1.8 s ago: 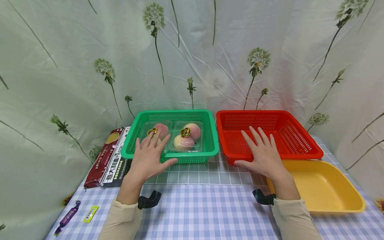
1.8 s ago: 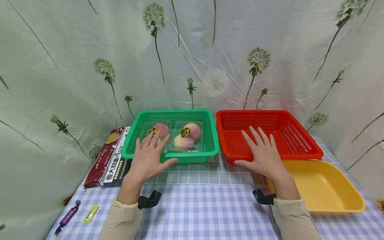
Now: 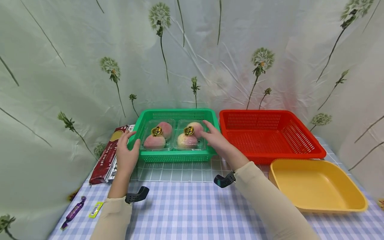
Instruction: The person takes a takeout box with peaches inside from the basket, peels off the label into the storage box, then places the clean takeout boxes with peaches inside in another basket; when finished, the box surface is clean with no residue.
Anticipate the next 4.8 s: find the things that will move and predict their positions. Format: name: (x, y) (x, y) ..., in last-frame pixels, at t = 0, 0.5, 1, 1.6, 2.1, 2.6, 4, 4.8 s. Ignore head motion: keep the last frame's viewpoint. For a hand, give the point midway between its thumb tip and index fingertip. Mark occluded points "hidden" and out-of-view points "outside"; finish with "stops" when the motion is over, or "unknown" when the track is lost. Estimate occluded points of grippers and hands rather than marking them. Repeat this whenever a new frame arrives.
clear takeout box of pale peaches: (190, 136) (190, 135) (190, 135) (189, 133) (189, 133) (192, 135) (201, 134) (202, 170)
black and gold sticker label: (189, 131) (189, 131) (189, 131) (183, 130) (182, 129) (186, 129) (202, 127) (206, 164)
right hand: (199, 125) (197, 127) (193, 130) (191, 128) (191, 128) (198, 127) (219, 128) (220, 153)

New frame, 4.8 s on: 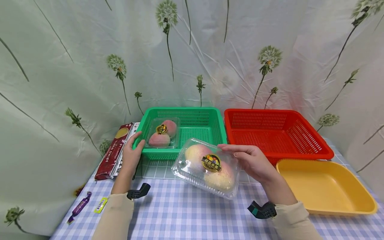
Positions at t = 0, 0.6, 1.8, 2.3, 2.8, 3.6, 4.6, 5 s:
clear takeout box of pale peaches: (208, 168) (216, 183) stops
black and gold sticker label: (211, 163) (218, 179) (221, 178) stops
left hand: (139, 135) (139, 136) (191, 158) (202, 175) stops
right hand: (226, 152) (228, 164) (225, 166) (220, 169) (218, 169) (218, 170) stops

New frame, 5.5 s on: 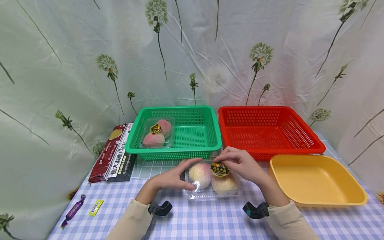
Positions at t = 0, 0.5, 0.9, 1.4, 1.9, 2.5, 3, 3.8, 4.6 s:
black and gold sticker label: (220, 169) (240, 162) (259, 160) (280, 165) (285, 171) (281, 173) stops
left hand: (197, 174) (197, 175) (197, 175) (197, 175) (197, 175) (197, 174) (197, 175) (196, 173) (199, 165)
right hand: (217, 164) (239, 156) (260, 156) (282, 162) (287, 169) (287, 175) (289, 167) (281, 149) (301, 136)

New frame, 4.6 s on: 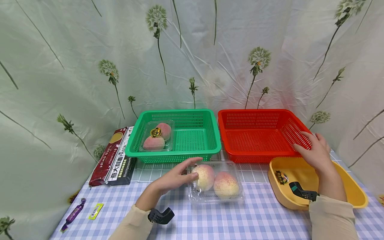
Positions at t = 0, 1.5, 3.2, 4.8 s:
clear takeout box of pale peaches: (215, 182) (226, 181) (252, 134) (270, 138)
left hand: (199, 168) (207, 161) (246, 126) (260, 135)
right hand: (300, 138) (307, 143) stops

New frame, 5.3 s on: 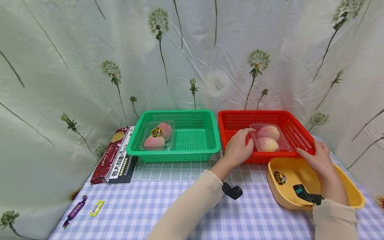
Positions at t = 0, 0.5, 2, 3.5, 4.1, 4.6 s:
clear takeout box of pink peaches: (158, 136) (158, 136) (158, 136) (162, 137) (175, 136) (178, 129)
black and gold sticker label: (157, 132) (157, 132) (157, 132) (161, 132) (171, 132) (176, 123)
left hand: (254, 135) (232, 145) (133, 136) (132, 139) stops
right hand: (306, 143) (300, 140) (199, 130) (169, 134) (178, 133) (187, 125)

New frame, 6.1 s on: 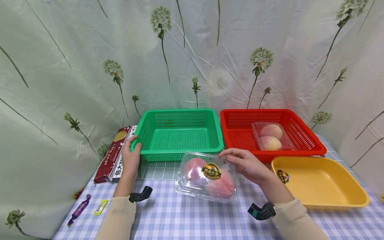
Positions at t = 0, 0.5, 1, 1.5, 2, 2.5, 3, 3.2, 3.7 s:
clear takeout box of pink peaches: (208, 177) (217, 185) stops
black and gold sticker label: (211, 171) (218, 181) (220, 178) (220, 178) (220, 177) (221, 177) (253, 158) (273, 159) (295, 166)
left hand: (135, 139) (148, 137) (201, 169) (207, 178) stops
right hand: (222, 158) (225, 164) (225, 163) (218, 169) (218, 173) (220, 171) (253, 153) (274, 153) (298, 164)

